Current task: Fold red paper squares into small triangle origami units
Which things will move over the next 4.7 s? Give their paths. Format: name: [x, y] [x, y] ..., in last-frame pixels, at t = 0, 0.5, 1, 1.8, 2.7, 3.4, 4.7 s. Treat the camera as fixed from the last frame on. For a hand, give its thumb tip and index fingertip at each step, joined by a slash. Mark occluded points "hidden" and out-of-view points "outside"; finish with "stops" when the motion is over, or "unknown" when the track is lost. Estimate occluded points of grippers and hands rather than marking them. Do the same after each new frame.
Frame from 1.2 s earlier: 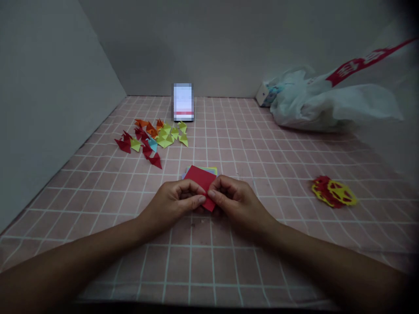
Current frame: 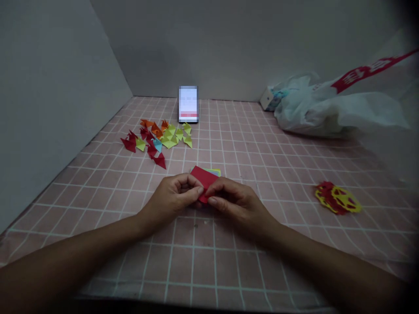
left hand: [206, 190]/[202, 193] [207, 192]/[204, 195] [209, 195]/[207, 196] [210, 200]/[208, 194] [208, 199]/[208, 193] stops
right hand: [208, 199]/[206, 201] [210, 197]/[210, 205] [213, 195]/[215, 204] [212, 196]/[215, 203] [213, 196]/[214, 200] [213, 197]/[214, 195] [214, 192]/[218, 195]

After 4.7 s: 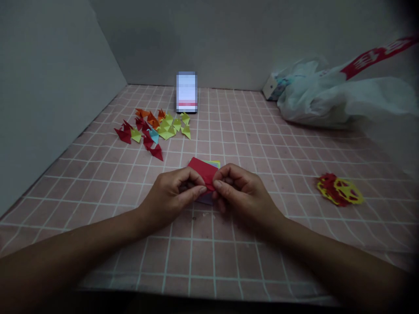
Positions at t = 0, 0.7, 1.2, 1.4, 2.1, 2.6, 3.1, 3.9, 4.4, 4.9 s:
small folded red paper: [209, 184] [206, 187] [204, 189] [205, 188] [205, 185] [203, 186] [205, 191] [205, 194] [206, 196] [208, 193]
left hand: [205, 188]/[202, 191] [204, 190]/[199, 191] [203, 187]/[197, 189] [203, 188]/[197, 190] [206, 187]/[197, 175] [205, 188]/[196, 175] [205, 193]/[200, 178] [205, 193]/[202, 179] [207, 195]/[202, 182] [205, 190]/[204, 189]
right hand: [212, 183]/[217, 187] [209, 184]/[215, 189] [205, 188]/[213, 188] [206, 189]/[213, 189] [208, 188]/[217, 186] [208, 185]/[216, 188] [207, 186]/[215, 196] [207, 188]/[213, 195] [206, 188]/[214, 197] [210, 184]/[216, 194]

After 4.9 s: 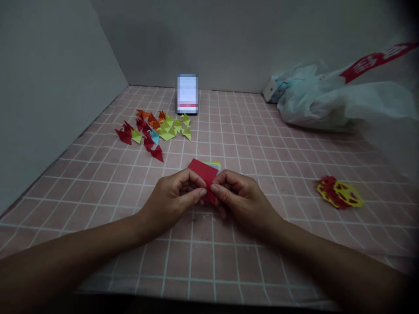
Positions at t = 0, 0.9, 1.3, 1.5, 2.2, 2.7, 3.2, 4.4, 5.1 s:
small folded red paper: [209, 194] [205, 186] [204, 184] [204, 182] [206, 186] [208, 195] stops
left hand: [206, 191]/[204, 191] [202, 185]/[197, 186] [201, 182]/[196, 184] [201, 182]/[196, 184] [210, 192]/[203, 182] [210, 187]/[205, 194] [211, 194]/[204, 195] [209, 190]/[204, 195] [210, 189]/[206, 195]
right hand: [210, 186]/[216, 196] [210, 183]/[215, 190] [203, 192]/[214, 196] [205, 189]/[216, 194] [212, 182]/[216, 189] [210, 188]/[214, 197] [212, 185]/[216, 196] [209, 192]/[214, 200] [210, 190]/[214, 198]

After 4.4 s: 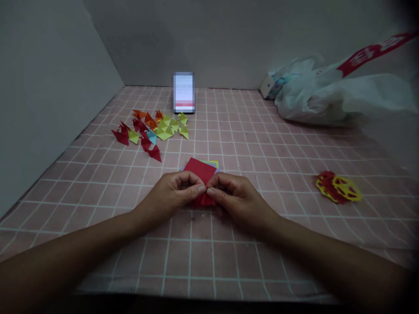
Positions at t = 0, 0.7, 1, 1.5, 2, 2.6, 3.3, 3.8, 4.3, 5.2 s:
left hand: [207, 188]/[202, 193] [207, 187]/[204, 194] [207, 190]/[203, 195] [208, 191]/[203, 198] [209, 193]/[203, 200] [210, 195]/[204, 198] [210, 203]/[202, 203] [206, 185]/[205, 196] [211, 192]/[205, 195] [204, 187]/[193, 190]
right hand: [206, 191]/[212, 198] [207, 188]/[212, 196] [206, 186]/[212, 197] [208, 184]/[214, 198] [207, 184]/[215, 202] [208, 185]/[215, 202] [211, 181]/[216, 199] [212, 178]/[217, 194] [212, 180]/[217, 194] [209, 181]/[213, 198]

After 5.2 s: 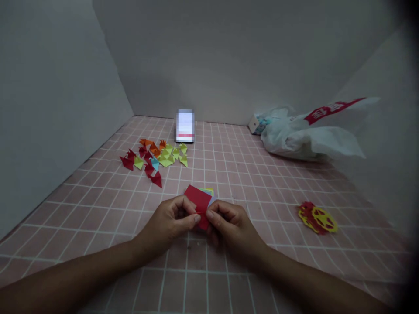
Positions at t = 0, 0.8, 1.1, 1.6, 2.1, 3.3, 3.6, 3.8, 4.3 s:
left hand: [202, 217]/[192, 219] [205, 223]/[195, 226] [205, 217]/[193, 227] [198, 205]/[189, 214] [198, 208]/[196, 215] [197, 219]/[196, 219] [195, 219]/[195, 221] [193, 219]/[195, 221] [200, 218]/[195, 218]
right hand: [206, 212]/[208, 227] [203, 218]/[213, 234] [207, 217]/[213, 233] [215, 204]/[215, 216] [210, 218]/[210, 226] [208, 221]/[210, 217] stops

